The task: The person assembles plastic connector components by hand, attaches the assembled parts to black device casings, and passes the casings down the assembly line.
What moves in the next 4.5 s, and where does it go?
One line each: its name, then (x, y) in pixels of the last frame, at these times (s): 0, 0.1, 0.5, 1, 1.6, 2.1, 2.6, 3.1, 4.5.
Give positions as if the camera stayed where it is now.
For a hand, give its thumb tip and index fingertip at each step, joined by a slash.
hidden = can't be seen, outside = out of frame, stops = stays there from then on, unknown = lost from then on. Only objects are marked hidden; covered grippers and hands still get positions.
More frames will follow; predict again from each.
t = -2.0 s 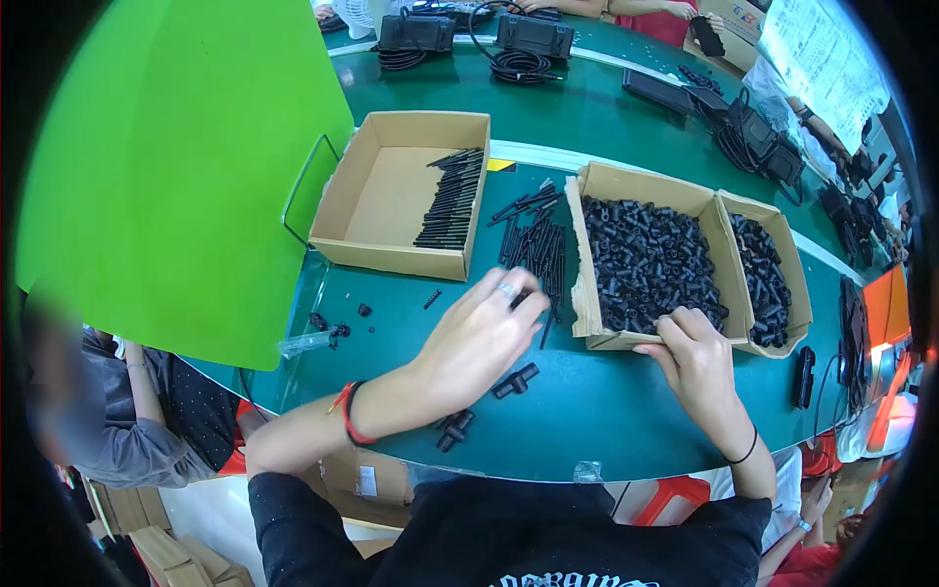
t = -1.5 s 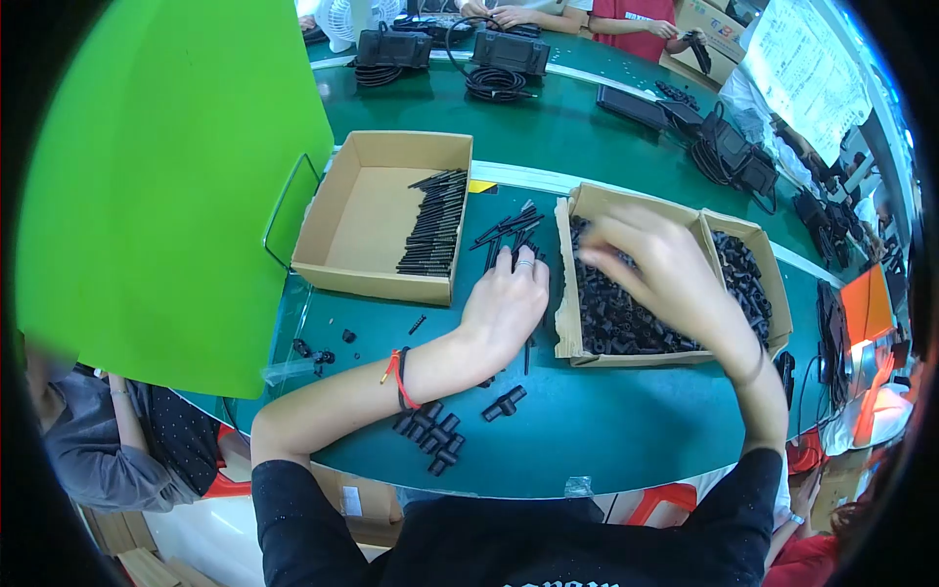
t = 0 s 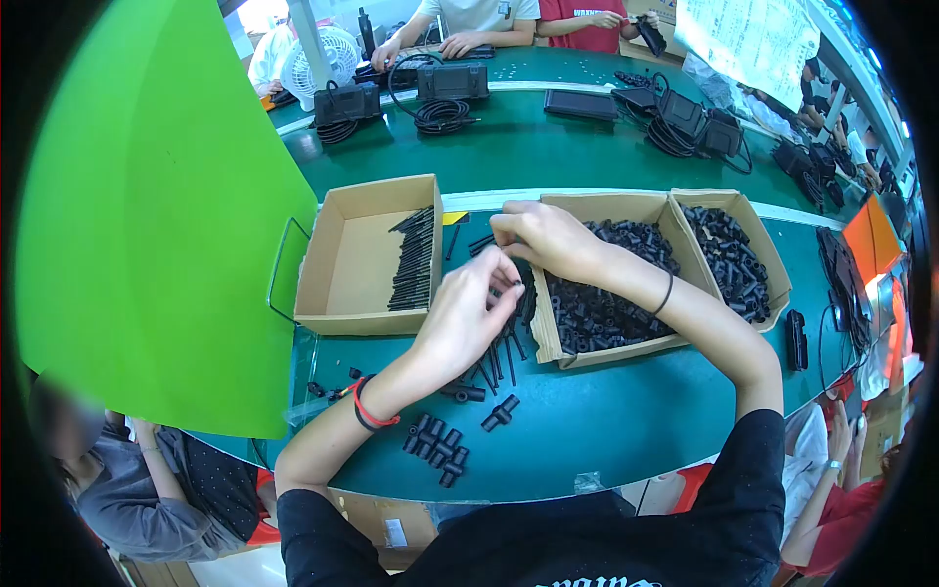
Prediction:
long black bolt: hidden hidden (507, 212) (532, 236) (538, 254) (570, 382) (575, 410) (570, 409) (398, 246)
small metal spring: hidden hidden (557, 226) (588, 252) (596, 268) (591, 376) (566, 410) (564, 409) hidden
left hand: (519, 287)/(509, 279) (515, 274)/(504, 267) (461, 215)/(461, 205) (484, 242)/(474, 224) (491, 247)/(478, 238) (546, 395)/(551, 383) (559, 417)/(571, 393) (558, 419)/(565, 402) (403, 240)/(402, 228)
right hand: (507, 252)/(512, 239) (507, 248)/(510, 234) (574, 230)/(560, 218) (604, 251)/(596, 240) (612, 267)/(613, 257) (601, 378)/(597, 367) (575, 416)/(572, 410) (582, 410)/(583, 394) (570, 422)/(571, 412)

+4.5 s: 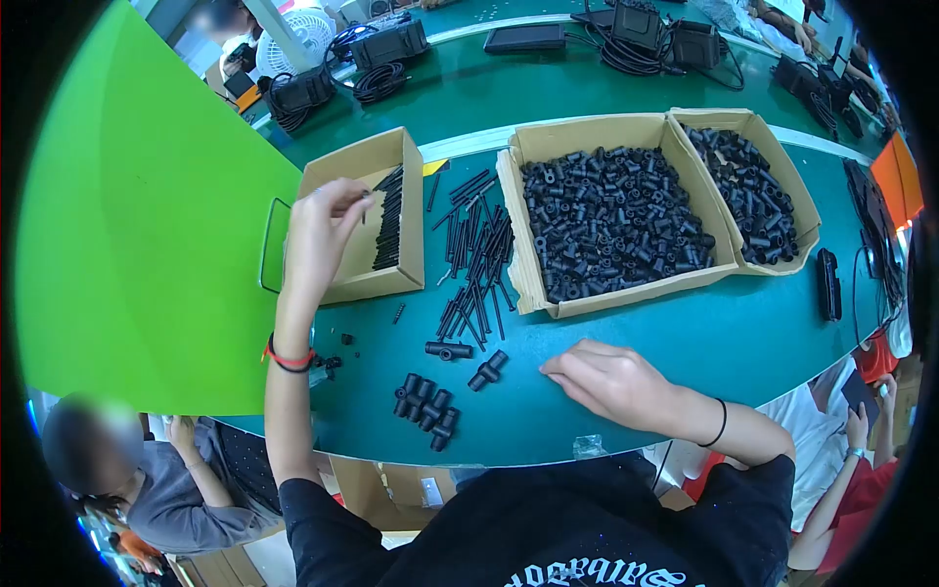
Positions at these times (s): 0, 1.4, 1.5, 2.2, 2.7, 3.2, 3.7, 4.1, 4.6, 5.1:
long black bolt: hidden (458, 190) (459, 185) (466, 116) (467, 114) (466, 127) (476, 148) (456, 164) hidden hidden
small metal spring: hidden hidden hidden (476, 161) (475, 159) (477, 150) (487, 165) (454, 144) hidden hidden
left hand: (367, 200)/(366, 189) (408, 184)/(401, 185) (406, 167)/(404, 168) (471, 172)/(479, 160) (473, 167)/(481, 160) (473, 162)/(481, 159) (488, 175)/(491, 168) (452, 155)/(456, 146) (397, 195)/(401, 180) (158, 523)/(122, 439)
right hand: (559, 380)/(558, 369) (476, 182)/(475, 180) (465, 164)/(466, 160) (462, 122)/(455, 119) (463, 118)/(456, 111) (456, 120)/(449, 99) (468, 99)/(478, 110) (471, 96)/(474, 112) (470, 107)/(463, 109) (644, 328)/(621, 309)

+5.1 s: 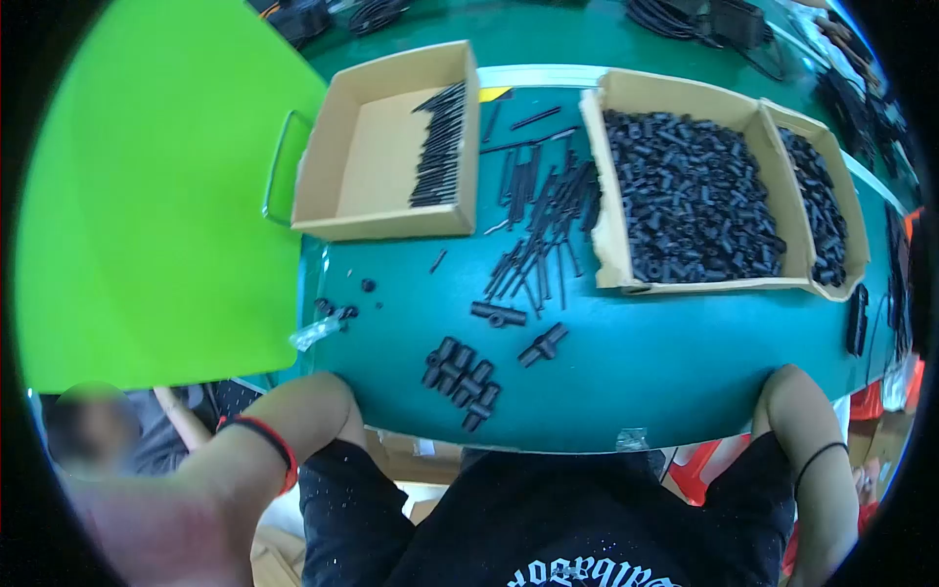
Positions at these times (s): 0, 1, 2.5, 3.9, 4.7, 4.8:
black device casing with green logo: hidden hidden hidden hidden (817, 75) (821, 49)
right hand: (746, 337)/(721, 309) (806, 362)/(782, 331) unknown

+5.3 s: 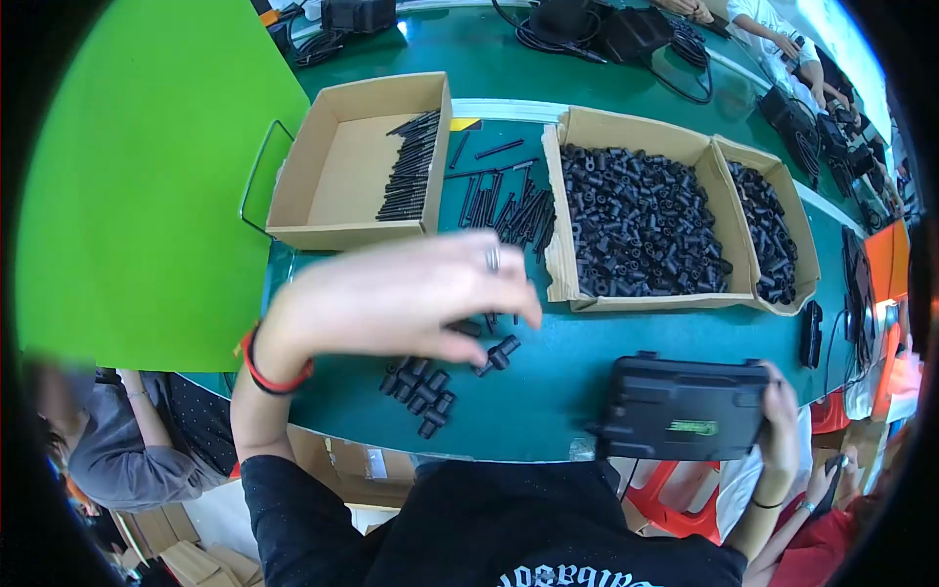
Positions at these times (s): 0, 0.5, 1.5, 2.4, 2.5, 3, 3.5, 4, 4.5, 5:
black device casing with green logo: (684, 408) (657, 394) (681, 372) (681, 372) (681, 372) (676, 373) (688, 368) (686, 367) (683, 365) (696, 375)
black T-shaped hinge connector: (496, 355) (525, 367) (584, 417) (587, 401) (585, 404) (578, 418) (579, 417) (578, 414) (584, 410) (587, 408)
left hand: (483, 348)/(525, 314) (505, 407)/(550, 334) (562, 460)/(618, 374) (582, 454)/(599, 363) (581, 457)/(600, 365) (576, 451)/(597, 382) (583, 450)/(594, 378) (583, 446)/(589, 376) (592, 427)/(604, 396) (588, 432)/(607, 385)
right hand: (776, 385)/(765, 359) (724, 369)/(742, 339) (618, 398)/(599, 375) (609, 422)/(587, 424) (610, 425)/(590, 422) (658, 367)/(662, 366) (654, 375)/(663, 371) (654, 373)/(663, 369) (653, 371)/(658, 364) (673, 380)/(688, 347)

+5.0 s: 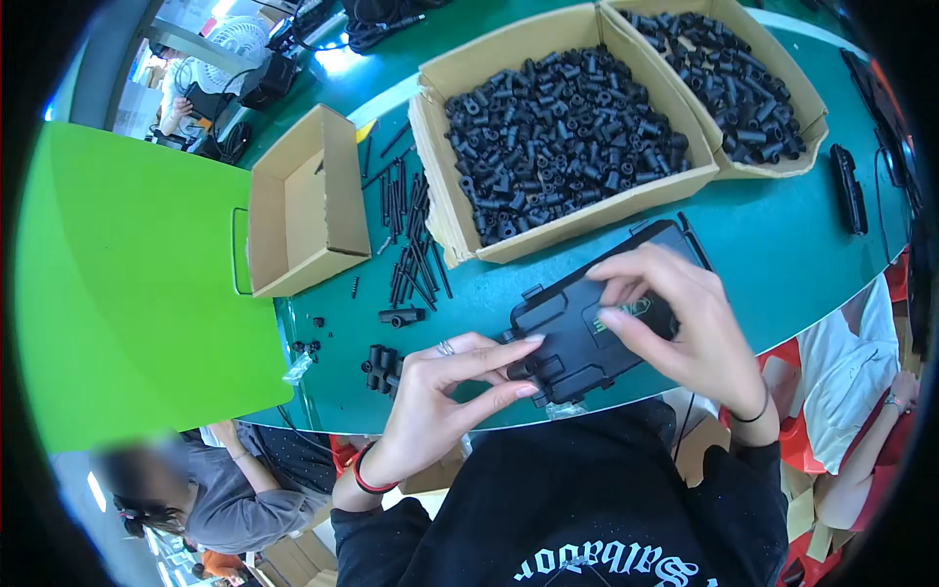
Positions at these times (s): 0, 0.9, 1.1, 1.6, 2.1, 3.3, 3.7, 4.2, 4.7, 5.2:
black device casing with green logo: (610, 313) outside outside outside outside outside outside outside outside hidden
black T-shaped hinge connector: (525, 367) outside outside outside outside outside outside outside outside hidden
left hand: (524, 395)/(531, 340) (355, 398)/(348, 382) (361, 401)/(358, 388) (345, 405)/(352, 395) (343, 399)/(339, 389) (444, 414)/(439, 397) (452, 415)/(439, 395) (451, 410)/(440, 394) (453, 405)/(443, 393) (453, 414)/(450, 402)
right hand: (608, 318)/(613, 272) outside outside outside outside outside outside outside outside outside

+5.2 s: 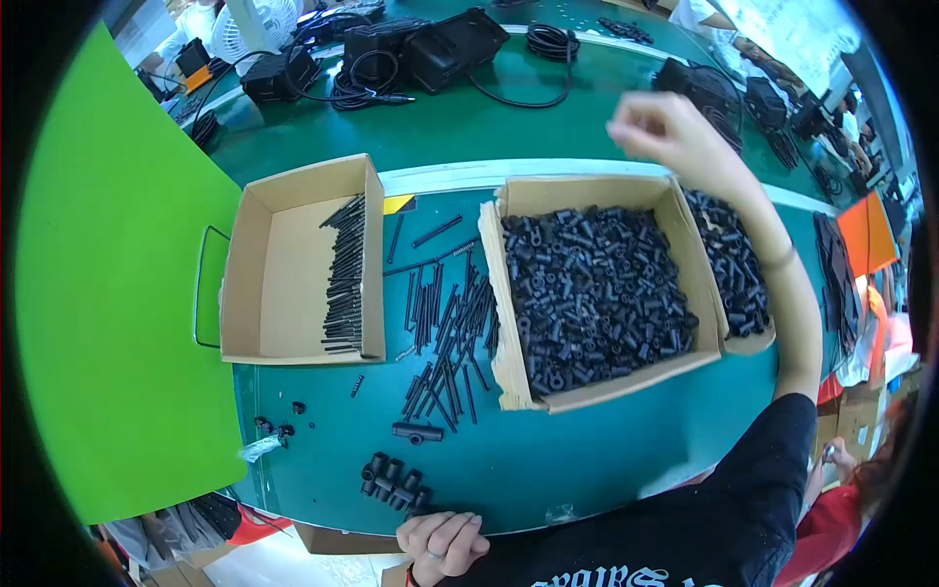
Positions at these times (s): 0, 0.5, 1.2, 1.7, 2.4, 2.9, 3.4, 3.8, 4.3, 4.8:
black plastic connector piece: hidden hidden hidden (556, 282) (566, 308) (552, 305) (549, 292) (547, 298) (560, 279) (576, 250)
black plastic connector piece: hidden hidden hidden hidden (584, 277) (578, 295) (571, 289) (571, 294) (586, 276) (607, 253)
left hand: (481, 528)/(475, 517) (463, 539)/(473, 539) (458, 437)/(454, 393) (553, 303)/(532, 288) (551, 317)/(542, 312) (545, 317)/(541, 297) (543, 299)/(542, 305) (542, 292)/(543, 312) (553, 346)/(555, 325) (558, 345)/(553, 329)
right hand: (618, 119)/(630, 128) (715, 260)/(718, 252) (715, 258)/(715, 232) (578, 313)/(582, 279) (586, 294)/(570, 260) (586, 311)/(560, 279) (584, 300)/(573, 284) (584, 309)/(580, 287) (593, 292)/(593, 267) (621, 261)/(608, 247)

